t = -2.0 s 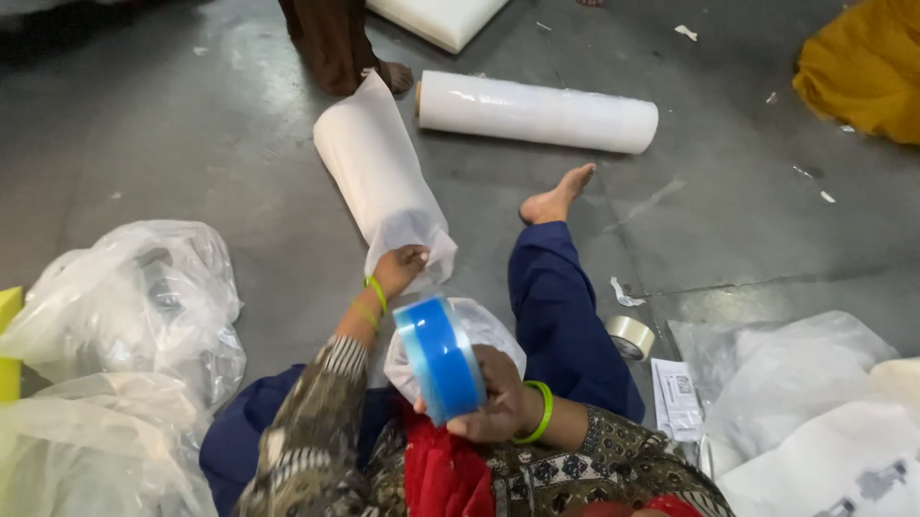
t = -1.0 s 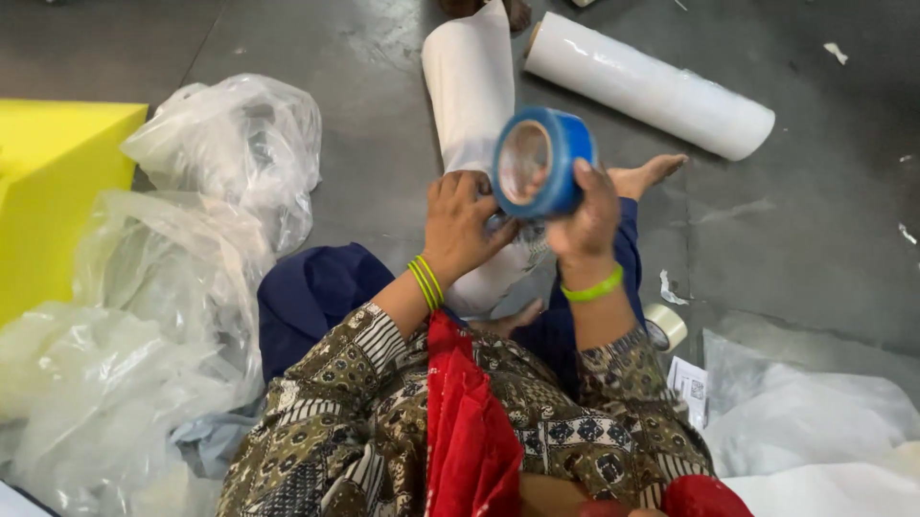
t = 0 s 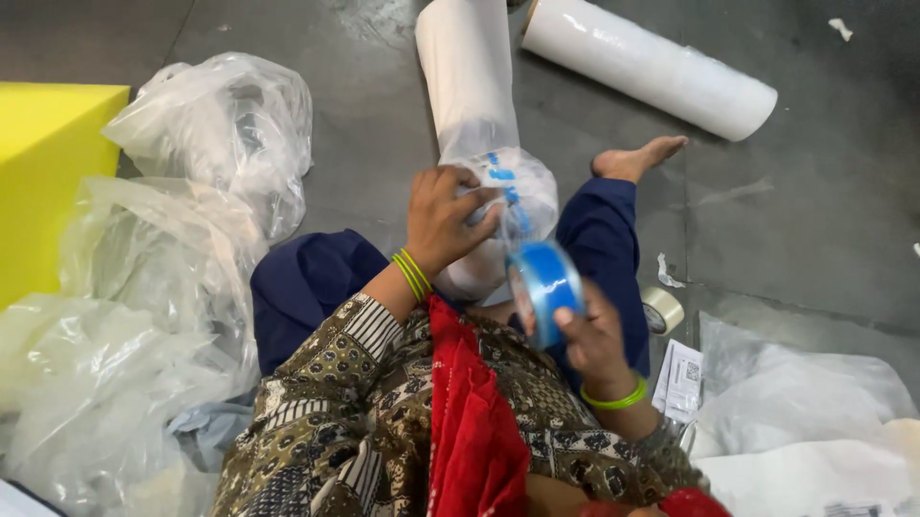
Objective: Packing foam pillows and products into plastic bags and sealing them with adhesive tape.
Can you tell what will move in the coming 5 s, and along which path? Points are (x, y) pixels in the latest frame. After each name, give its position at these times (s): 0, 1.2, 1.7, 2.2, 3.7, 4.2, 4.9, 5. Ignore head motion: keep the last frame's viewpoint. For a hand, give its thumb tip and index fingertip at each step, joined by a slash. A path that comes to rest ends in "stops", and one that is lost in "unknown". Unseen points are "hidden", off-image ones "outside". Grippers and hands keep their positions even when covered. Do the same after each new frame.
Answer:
blue printed tape roll: (545, 294) (505, 300) (493, 294) (500, 278) (478, 99) (472, 210) (448, 267) (445, 265)
rolled pillow in white plastic bag: (492, 223) (473, 181) (447, 172) (414, 176) (451, 170) (455, 134) (399, 139) (404, 140)
left hand: (497, 212)/(496, 195) (505, 100)/(480, 48) (488, 166)/(456, 112) (434, 146)/(388, 110) (467, 211)/(465, 195) (440, 133)/(422, 108) (437, 172)/(419, 134) (439, 173)/(424, 136)
right hand: (561, 313)/(542, 294) (501, 301)/(497, 305) (474, 279)/(482, 283) (493, 276)/(502, 276) (491, 109)/(481, 86) (479, 218)/(476, 204) (441, 254)/(441, 258) (442, 256)/(443, 255)

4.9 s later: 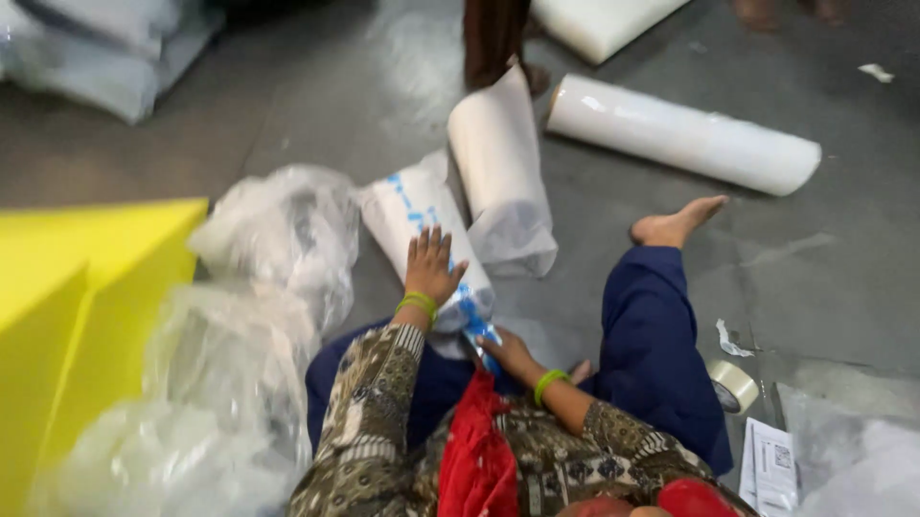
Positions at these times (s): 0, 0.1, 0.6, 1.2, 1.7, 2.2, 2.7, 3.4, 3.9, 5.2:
blue printed tape roll: (486, 349) (483, 347) (491, 351) (476, 365) (469, 418) (490, 387) (484, 387) (512, 400) (513, 403) (486, 356)
rolled pillow in white plastic bag: (427, 241) (431, 241) (439, 250) (449, 254) (438, 243) (445, 267) stops
red-handled scissors: outside outside outside outside outside outside outside outside (611, 403) outside
left hand: (465, 262)/(446, 232) (467, 263)/(451, 233) (486, 314)/(483, 279) (464, 359)/(461, 359) (454, 385)/(452, 393) (470, 358)/(477, 367) (460, 357)/(463, 374) (494, 374)/(494, 370) (494, 381)/(500, 372) (486, 367)/(492, 360)
right hand: (477, 338)/(479, 341) (479, 339)/(481, 337) (485, 352)/(491, 339) (492, 353)/(496, 327) (440, 361)/(452, 314) (540, 355)/(537, 339) outside outside (631, 454)/(633, 433) (734, 504)/(750, 513)

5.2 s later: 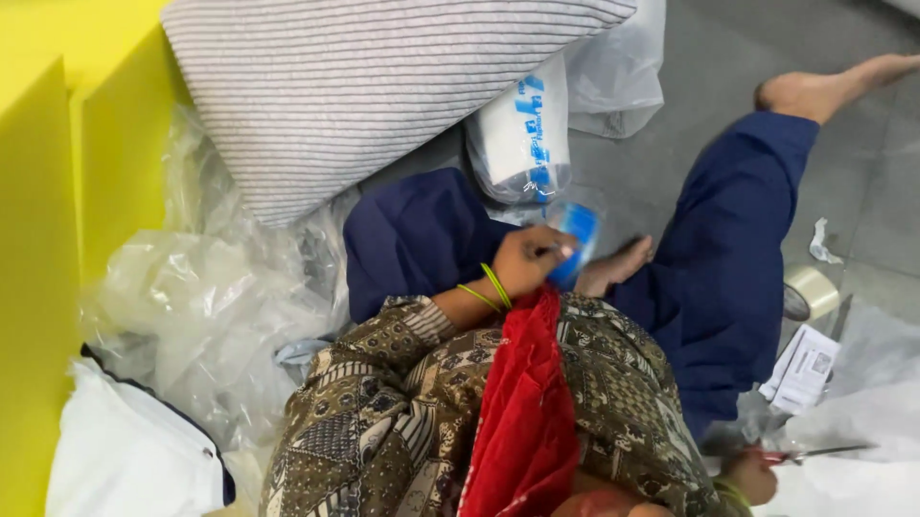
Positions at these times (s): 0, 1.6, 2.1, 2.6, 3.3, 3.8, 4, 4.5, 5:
blue printed tape roll: (569, 241) (539, 213) (534, 202) (511, 199) (411, 136) (417, 161) (414, 140) (429, 144) (429, 144)
rolled pillow in white plastic bag: (615, 65) (615, 65) (615, 65) (615, 65) (615, 65) (615, 65) (615, 65) (625, 132) (666, 169)
grey striped pillow: (374, 79) hidden outside stops
left hand: (568, 253)/(574, 247) (519, 207)/(524, 203) (515, 196)/(519, 192) (502, 188)/(501, 178) (389, 102)/(390, 112) (405, 121)/(403, 116) (385, 113)/(386, 109) (365, 112)/(365, 94) (505, 219)/(515, 196)

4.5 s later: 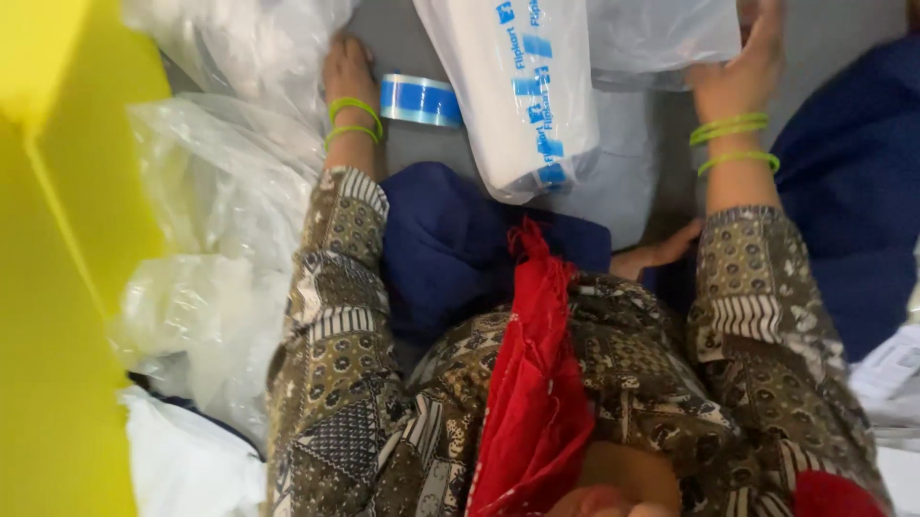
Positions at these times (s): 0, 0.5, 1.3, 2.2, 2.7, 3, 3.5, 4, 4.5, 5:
rolled pillow in white plastic bag: (661, 36) (732, 72) (676, 161) (743, 315) (716, 233) (683, 238) (683, 209) (693, 158) (641, 174) (592, 162)
left hand: (365, 68)/(361, 47) (530, 163)/(538, 136) (524, 163)/(538, 133) (653, 242)/(638, 250) (615, 192)/(624, 133) (628, 213)/(641, 201) (682, 120)/(657, 105) (664, 188)/(679, 130) (617, 150)/(615, 140) (561, 137)/(571, 125)
right hand: (704, 56)/outside (809, 140)/(801, 126) (799, 144)/(834, 109) (658, 262)/(684, 212) (745, 166)/(741, 141) (652, 163)/(687, 70) (682, 144)/(796, 63) (659, 178)/(723, 125) (836, 297)/(846, 293) (883, 453)/(891, 451)

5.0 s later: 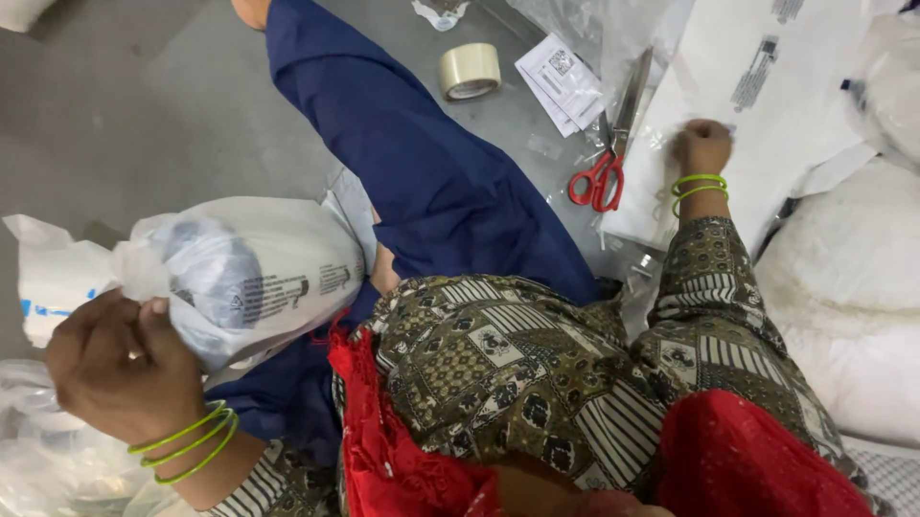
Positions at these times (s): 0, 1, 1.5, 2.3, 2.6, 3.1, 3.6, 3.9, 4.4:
blue printed tape roll: (70, 407) (70, 407) (70, 407) (70, 407) (70, 407) outside (64, 449) (144, 437) (174, 270)
rolled pillow in white plastic bag: (241, 280) (191, 251) (166, 249) (76, 316) outside outside outside (22, 501) outside
left hand: (158, 331)/(147, 321) (129, 302)/(121, 311) (120, 293)/(99, 299) (102, 270)/(93, 271) (89, 237)/(84, 221) (97, 288)/(103, 276) (51, 266)/(60, 250) (52, 224)/(57, 213) (94, 266)/(51, 260)
right hand: (687, 128)/(689, 122) (638, 175)/(639, 171) (670, 130)/(674, 123) (422, 173)/(421, 170) (292, 409)/(279, 413) (60, 455)/outside (83, 412)/(82, 377) (200, 388)/(190, 356) (264, 289)/(219, 278)

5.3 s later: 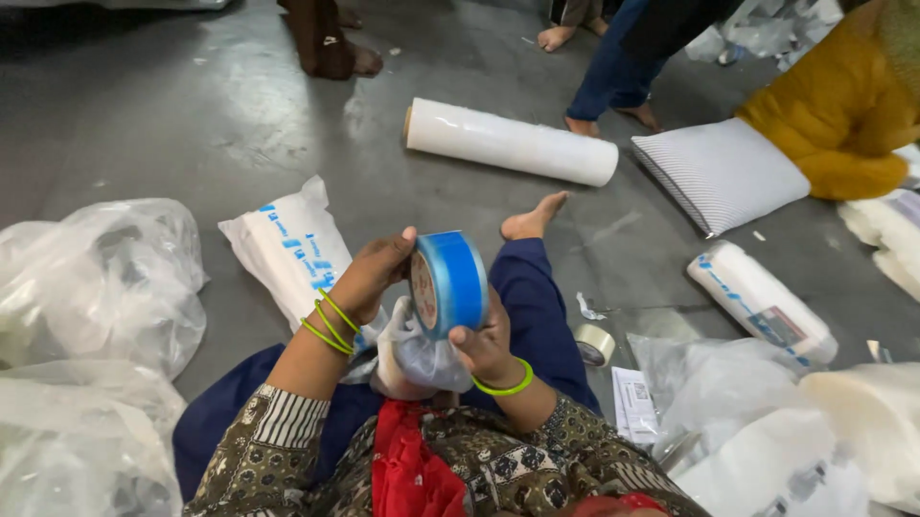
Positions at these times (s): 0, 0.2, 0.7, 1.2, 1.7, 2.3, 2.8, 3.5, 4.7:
blue printed tape roll: (448, 284) (436, 286) (398, 356) (387, 372) (412, 311) (435, 362) (397, 333) (387, 333) (380, 338)
left hand: (407, 230)/(436, 254) (385, 237)/(419, 245) (347, 329)/(361, 303) (342, 391)/(341, 365) (392, 330)/(386, 301) (402, 361)/(400, 324) (375, 322)/(348, 295) (337, 370)/(322, 329) (328, 364)/(332, 343)
right hand: (458, 332)/(448, 273) (451, 340)/(435, 297) (417, 406)/(408, 384) unknown

